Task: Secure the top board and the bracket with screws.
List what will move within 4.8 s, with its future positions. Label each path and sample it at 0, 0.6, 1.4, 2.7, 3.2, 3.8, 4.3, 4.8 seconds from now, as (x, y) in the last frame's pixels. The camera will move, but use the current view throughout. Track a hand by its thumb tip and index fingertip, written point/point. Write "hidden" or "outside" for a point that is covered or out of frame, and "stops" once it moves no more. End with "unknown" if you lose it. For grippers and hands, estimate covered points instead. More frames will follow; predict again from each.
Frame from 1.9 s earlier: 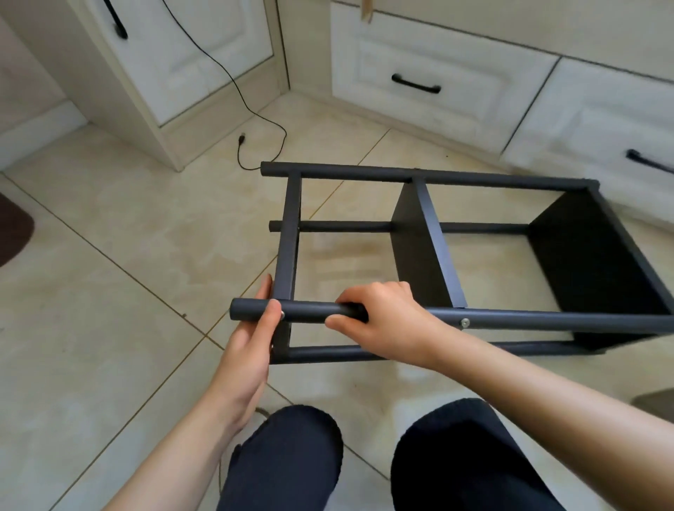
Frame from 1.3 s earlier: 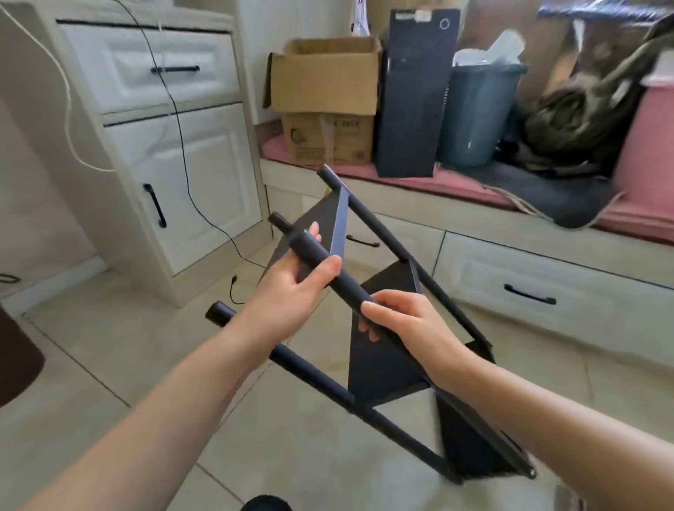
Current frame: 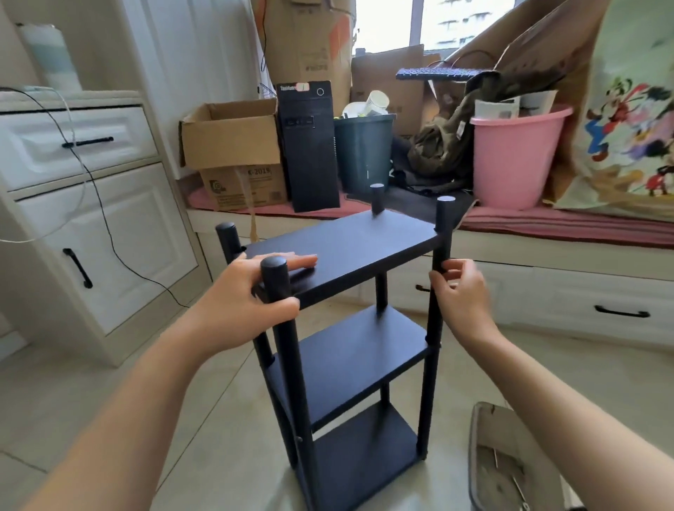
black three-tier shelf rack: (348, 363) (332, 348) (354, 352) (353, 354) (351, 352) (355, 352) (352, 354) (360, 359)
left hand: (297, 305)/(319, 261) (253, 269)/(227, 225) (367, 290)/(363, 254) (379, 289)/(387, 303) (379, 282)/(399, 293) (383, 287)/(407, 297) (374, 286)/(393, 300) (374, 310)/(382, 265)
right hand: (435, 271)/(442, 266) (425, 266)/(419, 262) (426, 295)/(423, 294) (390, 324)/(388, 320) (391, 323)/(388, 322) (390, 324)/(389, 323) (384, 329)/(384, 320) (392, 324)/(393, 320)

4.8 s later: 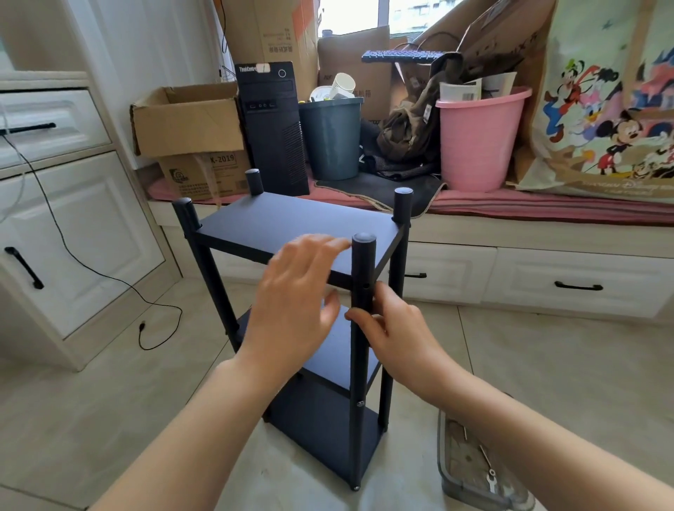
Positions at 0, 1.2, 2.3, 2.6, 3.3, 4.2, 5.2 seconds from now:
black three-tier shelf rack: (319, 342) (387, 335) (427, 309) (429, 311) (356, 331) (334, 332) (336, 332)
silver screw: (464, 433) (464, 433) (464, 433) (439, 424) (448, 383) (460, 275) (456, 275)
left hand: (333, 293)/(338, 246) (393, 268)/(391, 241) (420, 266)/(424, 236) (421, 270)/(432, 239) (407, 281)/(406, 250) (427, 295)/(415, 289) (418, 274)/(426, 271)
right hand: (351, 306)/(353, 302) (471, 391)/(468, 392) (463, 426)/(456, 434) (440, 432)/(442, 438) (444, 395)/(435, 382) (464, 279)/(476, 288) (459, 281)/(472, 291)

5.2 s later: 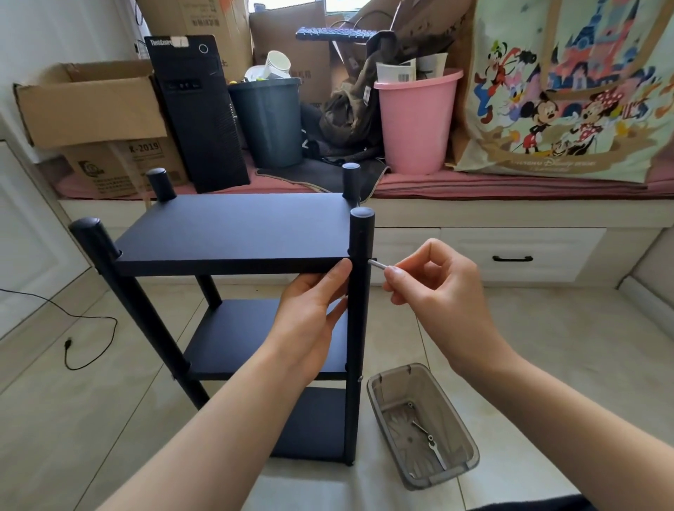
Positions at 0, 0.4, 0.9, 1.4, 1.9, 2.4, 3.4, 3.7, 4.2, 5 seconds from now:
silver screw: (379, 264) (373, 267) (366, 268) (365, 267) (371, 267) (367, 267) (370, 267) (370, 267) (368, 269) (365, 266)
right hand: (388, 269)/(401, 279) (375, 271)/(391, 279) (364, 271)/(378, 274) (363, 273)/(380, 274) (364, 268)/(376, 268) (366, 266)/(380, 274) (361, 274)/(376, 272) (374, 278)/(380, 274) (371, 276)/(374, 275) (370, 274)/(380, 275)

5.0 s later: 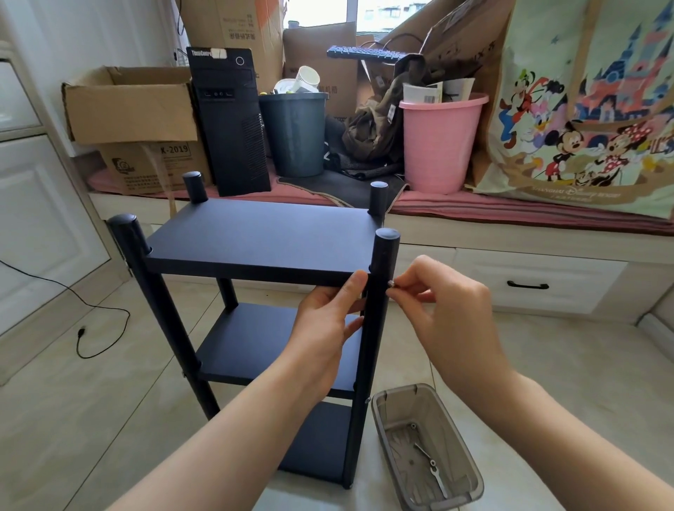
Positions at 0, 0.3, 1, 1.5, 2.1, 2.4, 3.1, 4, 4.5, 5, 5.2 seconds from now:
left hand: (361, 273)/(372, 277) (361, 273)/(371, 276) (363, 276)/(373, 280) (363, 273)/(374, 277) (360, 270)/(375, 275) (361, 272)/(375, 275) (360, 272)/(376, 274) (361, 274)/(374, 276) (361, 274)/(371, 277) (338, 271)/(331, 284) (362, 297)/(352, 248)
right hand: (390, 290)/(401, 292) (388, 290)/(398, 291) (384, 291)/(396, 289) (385, 289)/(399, 288) (385, 288)/(397, 286) (386, 289)/(398, 290) (386, 291)/(396, 291) (395, 286)/(389, 288) (392, 283)/(392, 289) (385, 281)/(381, 264) (384, 282)/(381, 256)

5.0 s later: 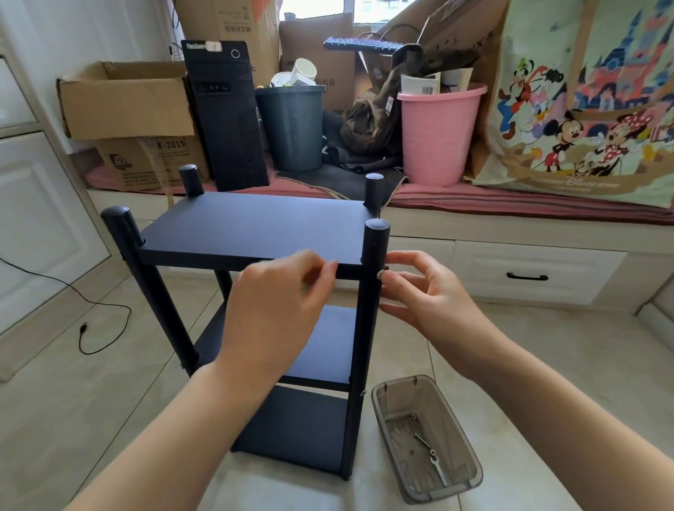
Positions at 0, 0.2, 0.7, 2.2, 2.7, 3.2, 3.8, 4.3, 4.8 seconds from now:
black three-tier shelf rack: (274, 340) (271, 342) (278, 340) (361, 326) (360, 325) (332, 337) (279, 338) (214, 325) (122, 332)
silver screw: (380, 275) (383, 270) (383, 270) (383, 270) (383, 270) (383, 270) hidden hidden (82, 203)
left hand: (334, 262)/(327, 276) (358, 288)/(348, 239) (380, 272)/(361, 247) (377, 259)/(351, 250) (379, 261)/(354, 250) (392, 262)/(374, 244) (376, 250)/(368, 239) (246, 211)/(246, 203) (84, 201)/(70, 185)
right hand: (382, 272)/(378, 255) (381, 273)/(378, 247) (384, 276)/(373, 256) (434, 447)/(425, 445) (432, 446)/(423, 443) (409, 407)/(409, 406) (354, 324)/(348, 327) (279, 291)/(272, 297) (198, 266)/(184, 275)

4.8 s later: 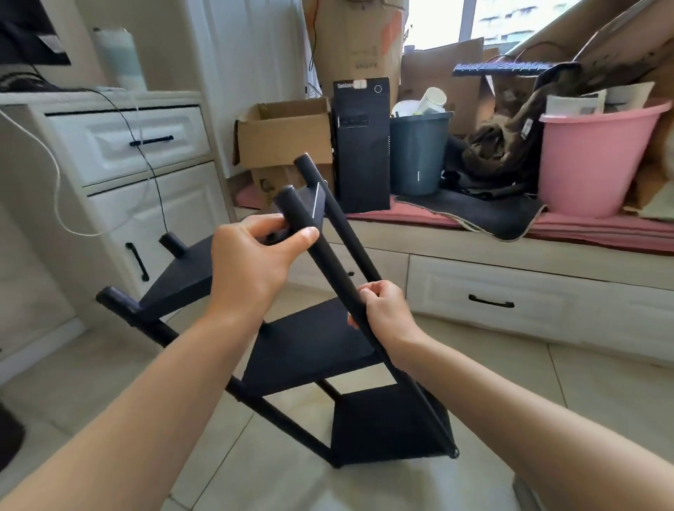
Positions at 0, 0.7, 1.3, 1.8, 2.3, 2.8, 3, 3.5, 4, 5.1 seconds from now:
black three-tier shelf rack: (316, 346) (256, 415) (326, 412) (339, 414) (328, 393) (327, 385) (324, 387) (318, 396) (324, 395) (324, 396)
silver screw: (314, 230) (144, 356) (231, 443) (245, 460) (244, 458) (244, 462) (244, 465) (244, 482) stops
small silver nut: hidden hidden hidden (317, 408) (267, 419) (254, 435) (254, 436) hidden hidden hidden
left hand: (315, 228)/(305, 213) (140, 357)/(142, 362) (228, 444)/(226, 444) (243, 462)/(237, 457) (244, 456)/(234, 440) (250, 457)/(243, 419) (251, 456)/(244, 424) (249, 468)/(244, 439) (253, 463)/(245, 439) (253, 468)/(249, 446)
right hand: (366, 289)/(353, 296) (256, 335)/(252, 336) (310, 384)/(308, 385) (316, 408)/(314, 411) (266, 423)/(264, 422) (256, 433)/(255, 436) (254, 432)/(251, 438) (252, 463)/(252, 459) (249, 466)/(249, 468) (249, 471)/(250, 471)

